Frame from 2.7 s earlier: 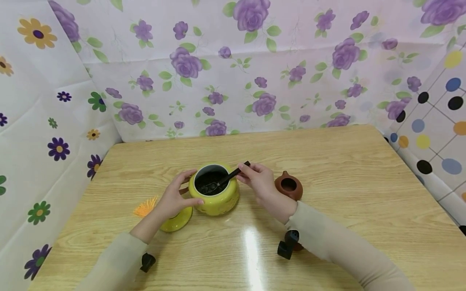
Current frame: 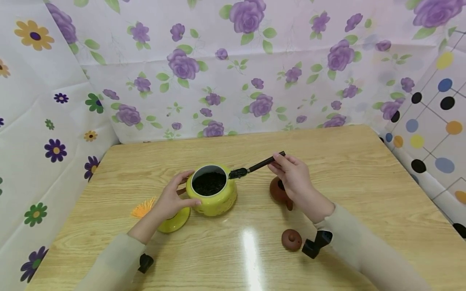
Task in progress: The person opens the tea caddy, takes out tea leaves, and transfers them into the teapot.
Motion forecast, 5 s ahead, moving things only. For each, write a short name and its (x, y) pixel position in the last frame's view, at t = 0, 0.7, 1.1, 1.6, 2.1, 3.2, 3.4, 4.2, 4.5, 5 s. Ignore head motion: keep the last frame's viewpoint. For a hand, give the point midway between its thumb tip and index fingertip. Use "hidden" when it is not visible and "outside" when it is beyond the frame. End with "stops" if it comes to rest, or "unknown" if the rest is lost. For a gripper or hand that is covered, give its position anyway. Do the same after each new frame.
black tea scoop: (257, 167) (272, 169) (287, 171) (300, 174) (307, 174) (308, 172) (309, 172) (306, 169) (299, 169) (282, 166)
right hand: (273, 157) (288, 160) (301, 162) (313, 165) (319, 164) (316, 162) (315, 161) (317, 158) (312, 159) (296, 155)

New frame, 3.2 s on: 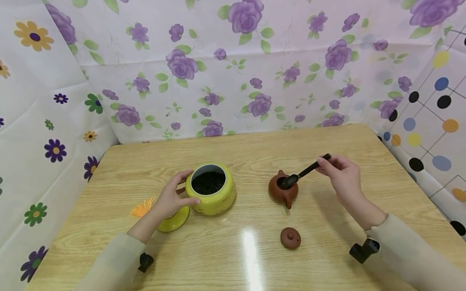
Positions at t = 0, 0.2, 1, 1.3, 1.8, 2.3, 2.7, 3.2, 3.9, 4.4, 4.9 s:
black tea scoop: (307, 171) (307, 171) (305, 168) (297, 168) (281, 165) (265, 164) (251, 165) (238, 167) (226, 173) (221, 177) (221, 177)
right hand: (314, 161) (314, 160) (315, 157) (310, 158) (295, 154) (280, 152) (265, 153) (246, 156) (227, 166) (219, 171) (219, 172)

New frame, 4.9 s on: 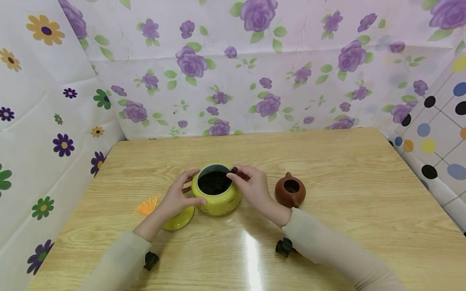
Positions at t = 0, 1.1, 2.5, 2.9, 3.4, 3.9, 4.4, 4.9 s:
black tea scoop: (229, 178) (231, 178) (232, 178) (235, 176) (238, 175) (248, 172) (262, 174) (278, 175)
right hand: (226, 172) (232, 169) (242, 166) (246, 165) (251, 163) (263, 162) (278, 164) (294, 166)

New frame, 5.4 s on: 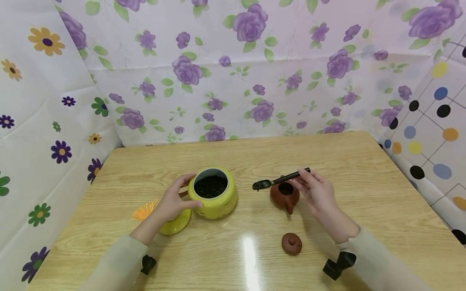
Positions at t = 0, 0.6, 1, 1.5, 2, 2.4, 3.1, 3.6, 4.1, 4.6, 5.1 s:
black tea scoop: (282, 179) (299, 182) (309, 180) (311, 178) (308, 177) (308, 177) (314, 177) (329, 182) (329, 201) (325, 203) (322, 204)
right hand: (295, 170) (311, 173) (320, 172) (322, 170) (315, 166) (313, 166) (322, 166) (338, 172) (335, 185) (330, 187) (329, 187)

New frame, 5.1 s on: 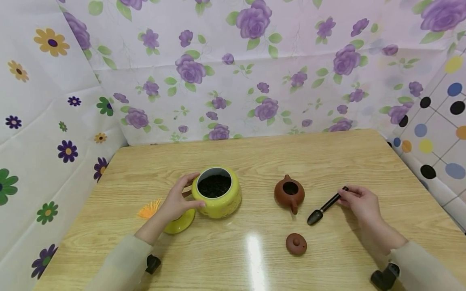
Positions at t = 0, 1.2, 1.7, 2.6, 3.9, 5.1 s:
left hand: (202, 186) (202, 186) (202, 180) (225, 171) (265, 177) (279, 183)
right hand: (335, 186) (337, 182) (338, 174) (318, 181) (288, 213) (286, 239)

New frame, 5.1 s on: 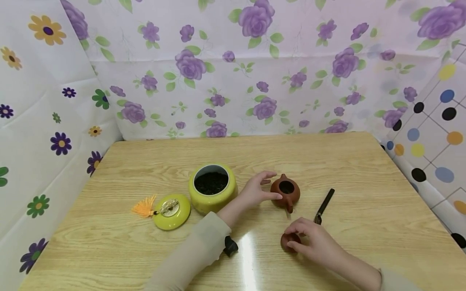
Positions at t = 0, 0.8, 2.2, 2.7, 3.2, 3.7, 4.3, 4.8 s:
brown clay teapot lid: (290, 242) (290, 242) (292, 213) (291, 195) (289, 187) stops
right hand: (282, 237) (284, 239) (287, 211) (286, 194) (285, 183) (282, 183) (281, 183) (280, 177)

